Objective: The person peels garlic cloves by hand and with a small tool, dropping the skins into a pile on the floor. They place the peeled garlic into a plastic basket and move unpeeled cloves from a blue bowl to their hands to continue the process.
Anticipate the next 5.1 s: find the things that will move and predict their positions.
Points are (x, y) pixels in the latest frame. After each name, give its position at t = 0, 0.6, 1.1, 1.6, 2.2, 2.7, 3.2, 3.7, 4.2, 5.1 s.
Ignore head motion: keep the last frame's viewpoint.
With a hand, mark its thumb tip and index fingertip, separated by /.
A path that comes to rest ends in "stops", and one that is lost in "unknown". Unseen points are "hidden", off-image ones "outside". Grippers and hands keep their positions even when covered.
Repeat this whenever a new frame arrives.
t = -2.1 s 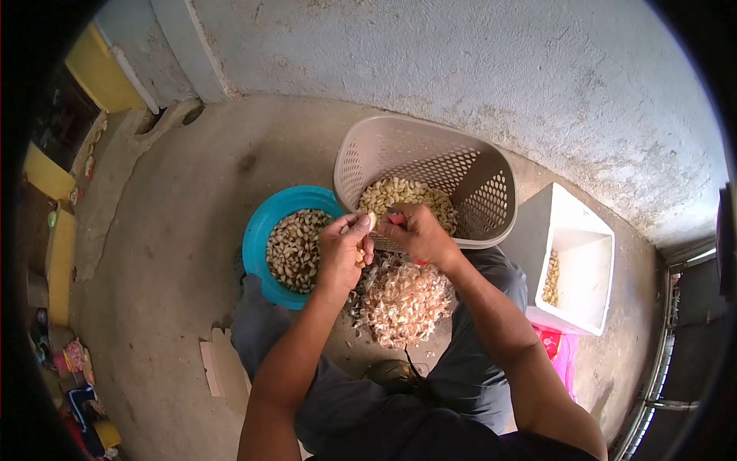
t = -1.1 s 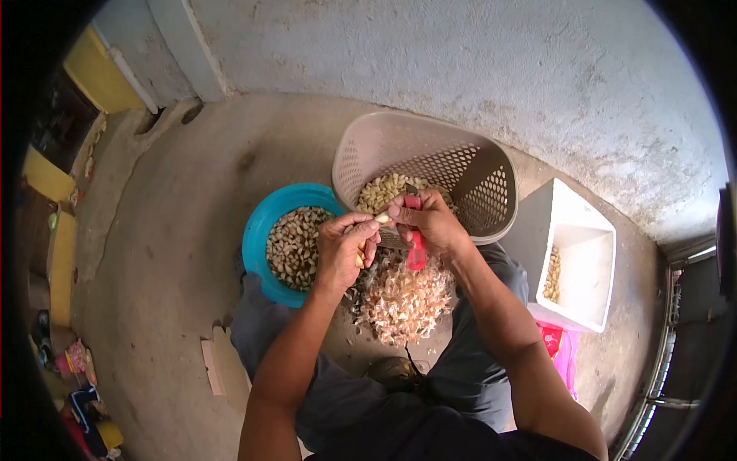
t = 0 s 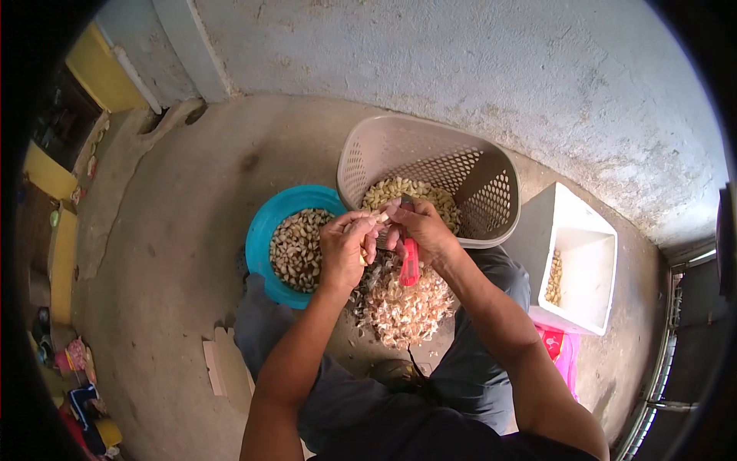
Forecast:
red-handled utility knife: (409, 244) (431, 231) (424, 250) (454, 212) hidden hidden hidden (386, 310) (405, 304) (427, 265)
small bunch of garlic cloves: (364, 258) (379, 245) (371, 243) (363, 241) (332, 243) (305, 245) hidden hidden hidden (374, 279)
garlic clove: (382, 217) (406, 210) hidden hidden hidden hidden hidden hidden hidden hidden
left hand: (369, 219)/(373, 218) (409, 239)/(402, 237) (384, 229)/(387, 231) (384, 240)/(383, 232) (345, 240)/(340, 240) (328, 231)/(323, 230) (329, 227)/(322, 238) (318, 274)/(317, 276) (326, 250)/(317, 256) (383, 245)/(387, 245)
right hand: (391, 205)/(383, 213) (411, 195)/(412, 211) (388, 216)/(394, 230) (425, 199)/(427, 198) (370, 297)/(367, 292) (356, 288)/(357, 283) (351, 281)/(352, 275) (374, 290)/(374, 288) (368, 287)/(370, 285) (400, 246)/(402, 242)

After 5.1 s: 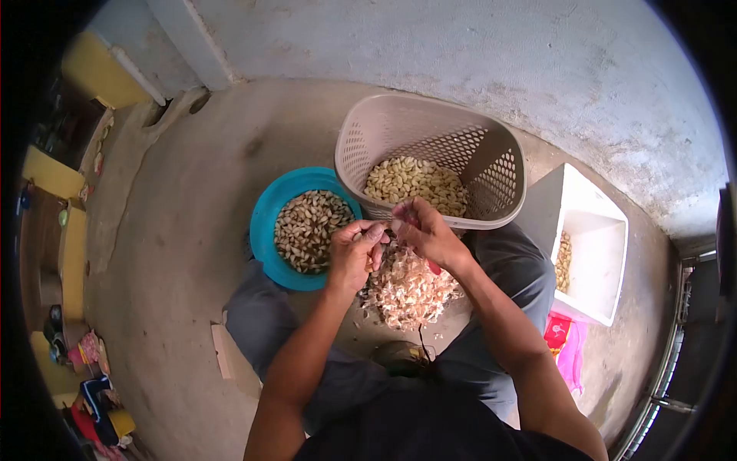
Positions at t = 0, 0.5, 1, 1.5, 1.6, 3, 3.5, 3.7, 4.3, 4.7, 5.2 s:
red-handled utility knife: (424, 247) (398, 225) (395, 237) (392, 248) (400, 243) (424, 255) (461, 232) (460, 221) (450, 265) (448, 261) (395, 239)
left hand: (378, 226)/(383, 226) (372, 220)/(382, 223) (383, 226)/(391, 232) (375, 228)/(382, 234) (376, 227)/(381, 235) (390, 236)/(395, 238) (404, 261)/(404, 258) (403, 263)/(405, 259) (314, 232)/(308, 226) (322, 224)/(316, 218) (303, 204)/(302, 208)
right hand: (395, 226)/(398, 222) (393, 234)/(401, 226) (397, 240)/(407, 232) (391, 256)/(396, 241) (394, 254)/(396, 236) (396, 229)/(397, 231) (443, 198)/(441, 194) (440, 208)/(439, 191) (406, 285)/(400, 279) (404, 281)/(399, 274) (393, 278)/(392, 273)

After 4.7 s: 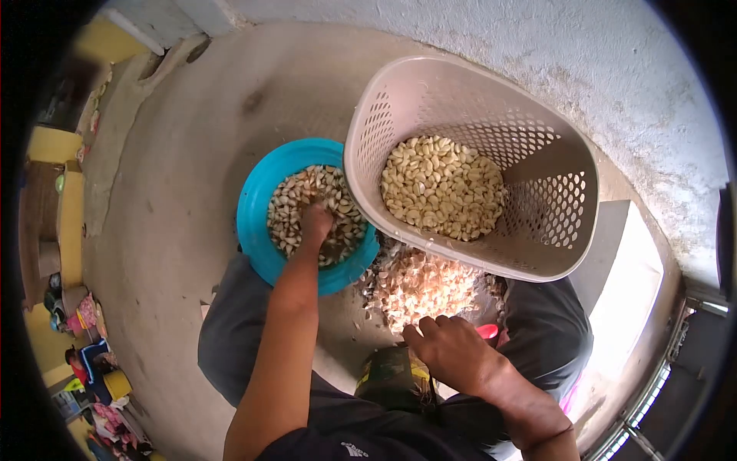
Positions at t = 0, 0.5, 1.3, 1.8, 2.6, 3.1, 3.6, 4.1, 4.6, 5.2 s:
red-handled utility knife: (485, 332) (424, 315) (259, 254) (227, 259) (318, 305) (388, 316) (410, 306) (426, 278) (421, 288) (387, 275)
handful of unpeeled garlic cloves: hidden (292, 224) (242, 306) (223, 288) (257, 292) (343, 283) (359, 298) (343, 315) (361, 316) (357, 306)
garlic clove: hidden hidden hidden hidden hidden (347, 261) (372, 247) (378, 279) (395, 286) hidden
left hand: (326, 209)/(319, 199) (299, 200)/(298, 204) (225, 265)/(236, 258) (172, 245)/(198, 221) (232, 242)/(249, 232) (337, 238)/(370, 226) (364, 254)/(387, 247) (356, 280)/(382, 267) (377, 282)/(397, 277) (361, 271)/(372, 269)
right hand: (424, 347)/(419, 336) (411, 340)/(410, 331) (212, 248)/(219, 238) (180, 226)/(192, 221) (271, 265)/(274, 247) (350, 276)/(351, 270) (381, 259)/(390, 252) (411, 294)/(415, 280) (400, 311)/(431, 289) (383, 297)/(410, 279)

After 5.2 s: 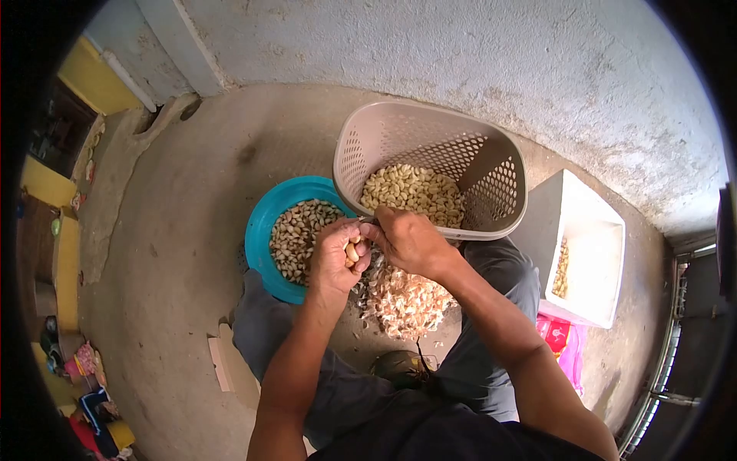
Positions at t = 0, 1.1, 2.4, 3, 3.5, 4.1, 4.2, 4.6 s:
red-handled utility knife: (368, 220) (400, 218) (416, 240) (409, 226) (411, 219) (386, 218) (384, 218) hidden
handful of unpeeled garlic cloves: (352, 252) (370, 260) (360, 262) (368, 256) (373, 262) (360, 252) stops
left hand: (353, 227)/(360, 225) (376, 225)/(388, 228) (371, 233)/(372, 238) (374, 217)/(383, 227) (384, 228)/(390, 233) (363, 219)/(372, 221) (363, 221)/(372, 223) (355, 217)/(363, 222)
right hand: (368, 231)/(384, 225) (387, 235)/(397, 224) (398, 198)/(394, 215) (398, 243)/(395, 227) (401, 231)/(406, 221) (378, 232)/(394, 227) (377, 230)/(396, 228) (369, 246)/(381, 236)

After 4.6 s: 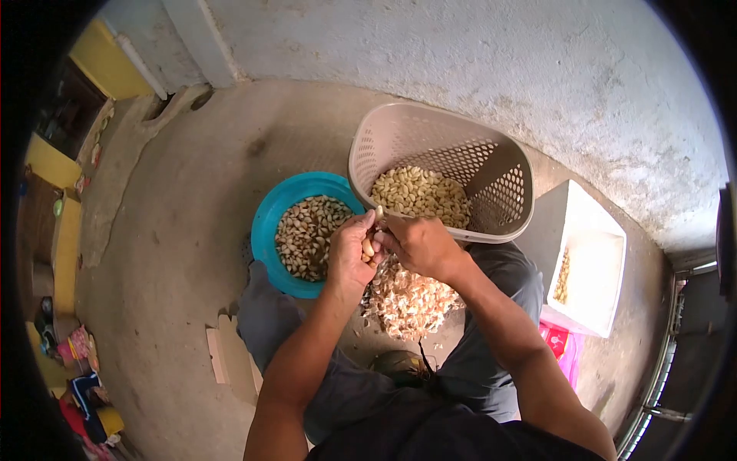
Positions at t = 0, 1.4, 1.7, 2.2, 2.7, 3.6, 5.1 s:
red-handled utility knife: hidden (418, 235) (414, 229) (420, 237) (415, 235) (425, 236) (375, 234)
garlic clove: (379, 211) (392, 219) (389, 217) (392, 220) (388, 216) hidden hidden
left hand: (369, 212)/(376, 217) (378, 215)/(385, 217) (383, 220)/(389, 220) (386, 223)/(390, 226) (383, 224)/(387, 227) (407, 227)/(401, 224) (375, 221)/(381, 234)
right hand: (382, 241)/(394, 232) (397, 214)/(397, 215) (391, 221)/(400, 222) (398, 218)/(398, 221) (392, 217)/(386, 212) (398, 216)/(401, 214) (583, 333)/(581, 322)

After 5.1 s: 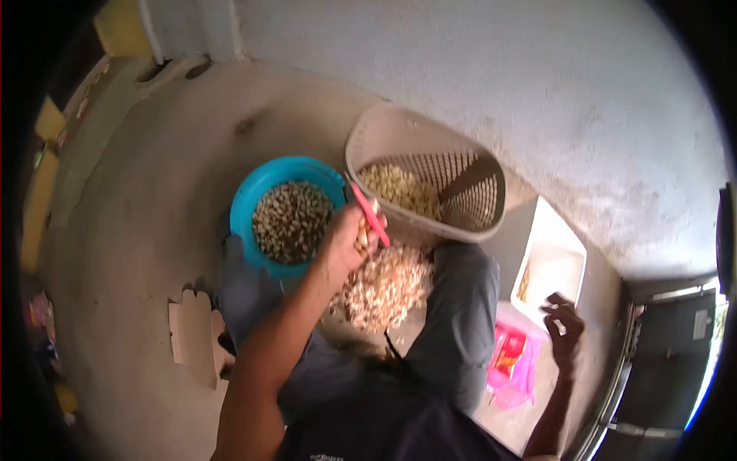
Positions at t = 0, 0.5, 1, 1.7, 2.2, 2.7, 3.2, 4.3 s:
red-handled utility knife: (368, 212) (372, 215) (370, 223) (378, 223) (380, 224) (380, 225) (386, 223) (402, 202)
handful of unpeeled garlic cloves: (363, 236) (368, 235) (364, 243) (370, 240) (372, 243) (372, 243) (375, 250) (368, 235)
left hand: (370, 200)/(374, 213) (373, 204)/(378, 211) (370, 212)/(375, 220) (377, 211)/(381, 217) (382, 211)/(382, 218) (382, 214)/(381, 221) (379, 212)/(383, 221) (386, 201)/(391, 211)
right hand: (548, 319)/(546, 310) (449, 378)/(446, 376) (451, 365)/(447, 364) (450, 374)/(445, 373) (451, 382)/(445, 381) (468, 407)/(461, 406) (387, 228)/(390, 205) (396, 211)/(402, 204)

